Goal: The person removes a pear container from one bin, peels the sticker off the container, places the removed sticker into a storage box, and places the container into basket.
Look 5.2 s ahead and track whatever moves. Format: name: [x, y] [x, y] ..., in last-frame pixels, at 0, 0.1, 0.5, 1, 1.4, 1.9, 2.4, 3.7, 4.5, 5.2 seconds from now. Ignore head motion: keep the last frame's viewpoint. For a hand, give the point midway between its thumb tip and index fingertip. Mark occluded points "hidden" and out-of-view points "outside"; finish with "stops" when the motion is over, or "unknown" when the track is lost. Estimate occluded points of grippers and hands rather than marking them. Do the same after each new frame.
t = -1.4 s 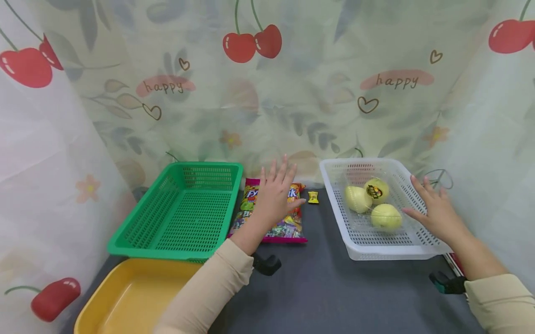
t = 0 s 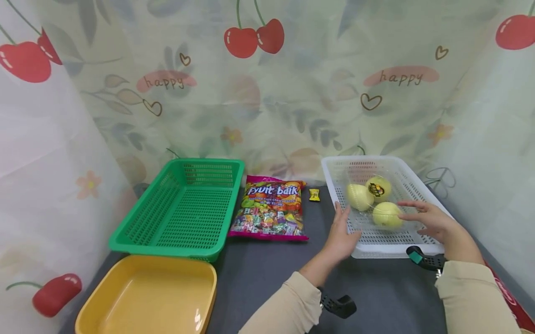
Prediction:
clear plastic container of pears: [379, 203] [379, 203] [379, 204] [373, 201] [370, 199] [370, 198] [370, 193] [375, 192] [382, 191] [361, 205]
black and yellow sticker: [376, 189] [376, 189] [377, 190] [369, 187] [366, 186] [367, 186] [368, 181] [375, 179] [384, 174] [359, 186]
left hand: [351, 217] [348, 217] [346, 216] [345, 216] [345, 216] [345, 217] [345, 217] [345, 211] [323, 191] [301, 167]
right hand: [390, 207] [388, 207] [398, 214] [387, 211] [385, 210] [388, 207] [393, 196] [406, 190] [428, 192] [416, 206]

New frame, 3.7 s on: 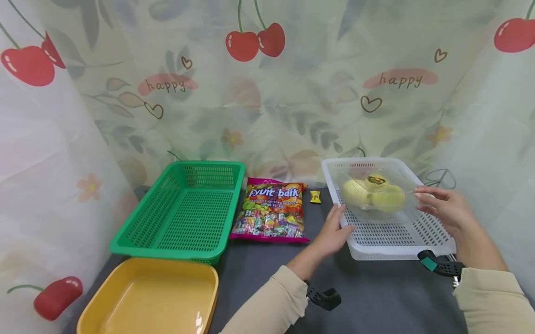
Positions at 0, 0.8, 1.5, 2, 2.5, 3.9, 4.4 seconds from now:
clear plastic container of pears: [375, 193] [383, 192] [362, 206] [340, 225] [327, 236] [291, 248] [291, 267]
black and yellow sticker: [375, 180] [385, 175] [360, 187] [338, 202] [323, 212] [290, 233] [292, 256]
left hand: [346, 213] [324, 193] [302, 169] [292, 186] [279, 212] [257, 260] [256, 280]
right hand: [407, 192] [429, 193] [417, 207] [396, 217] [378, 214] [334, 256] [334, 275]

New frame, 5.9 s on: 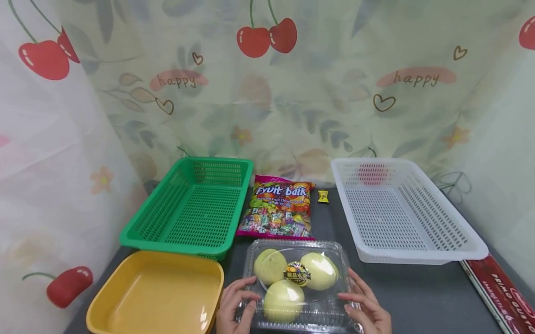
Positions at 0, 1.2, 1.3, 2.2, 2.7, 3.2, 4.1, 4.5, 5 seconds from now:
right hand: [340, 293] [337, 278] [337, 274] [315, 256] [307, 254] [303, 256] [298, 258] stops

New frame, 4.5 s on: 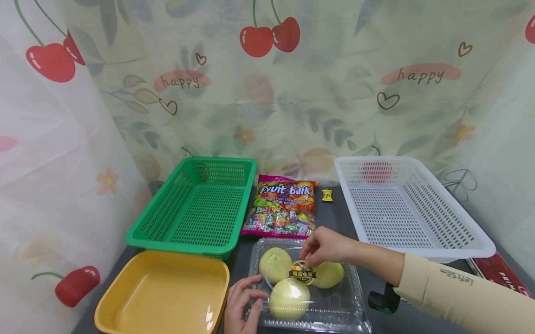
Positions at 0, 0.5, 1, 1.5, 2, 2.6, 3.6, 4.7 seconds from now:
black and yellow sticker: [303, 273] [302, 272] [302, 272] [302, 271] [301, 268] [298, 259] [276, 260] [210, 260]
left hand: [265, 291] [265, 291] [265, 291] [265, 291] [264, 291] [265, 291] [196, 264] [108, 264]
right hand: [303, 259] [302, 259] [302, 258] [302, 257] [302, 251] [300, 245] [279, 245] [219, 244]

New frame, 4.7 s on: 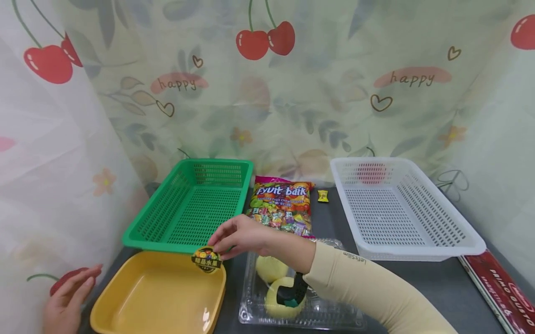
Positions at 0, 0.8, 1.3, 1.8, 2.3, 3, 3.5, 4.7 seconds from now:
black and yellow sticker: [206, 260] [179, 264] [171, 265] [168, 267] [166, 270] [183, 300] stops
left hand: [104, 266] [123, 269] [123, 271] [122, 271] [122, 272] [122, 271] [113, 263] [163, 252]
right hand: [215, 244] [189, 248] [182, 250] [180, 250] [176, 253] [175, 252] [188, 242] [269, 229]

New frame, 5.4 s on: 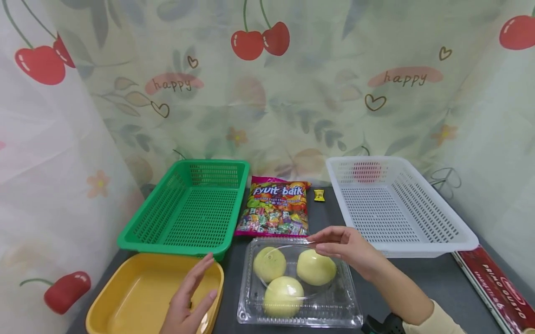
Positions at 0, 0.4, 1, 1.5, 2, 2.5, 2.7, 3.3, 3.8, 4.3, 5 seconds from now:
clear plastic container of pears: [297, 282] [297, 282] [297, 282] [297, 282] [296, 280] [296, 279] [296, 280] [292, 273] [287, 259] [269, 240] [232, 219]
left hand: [218, 269] [240, 276] [255, 287] [259, 291] [264, 296] [262, 297] [261, 296] [255, 286] [245, 275] [222, 258] [183, 233]
right hand: [312, 239] [334, 252] [347, 270] [344, 287] [339, 295] [337, 298] [338, 298] [338, 285] [332, 271] [315, 253] [274, 229]

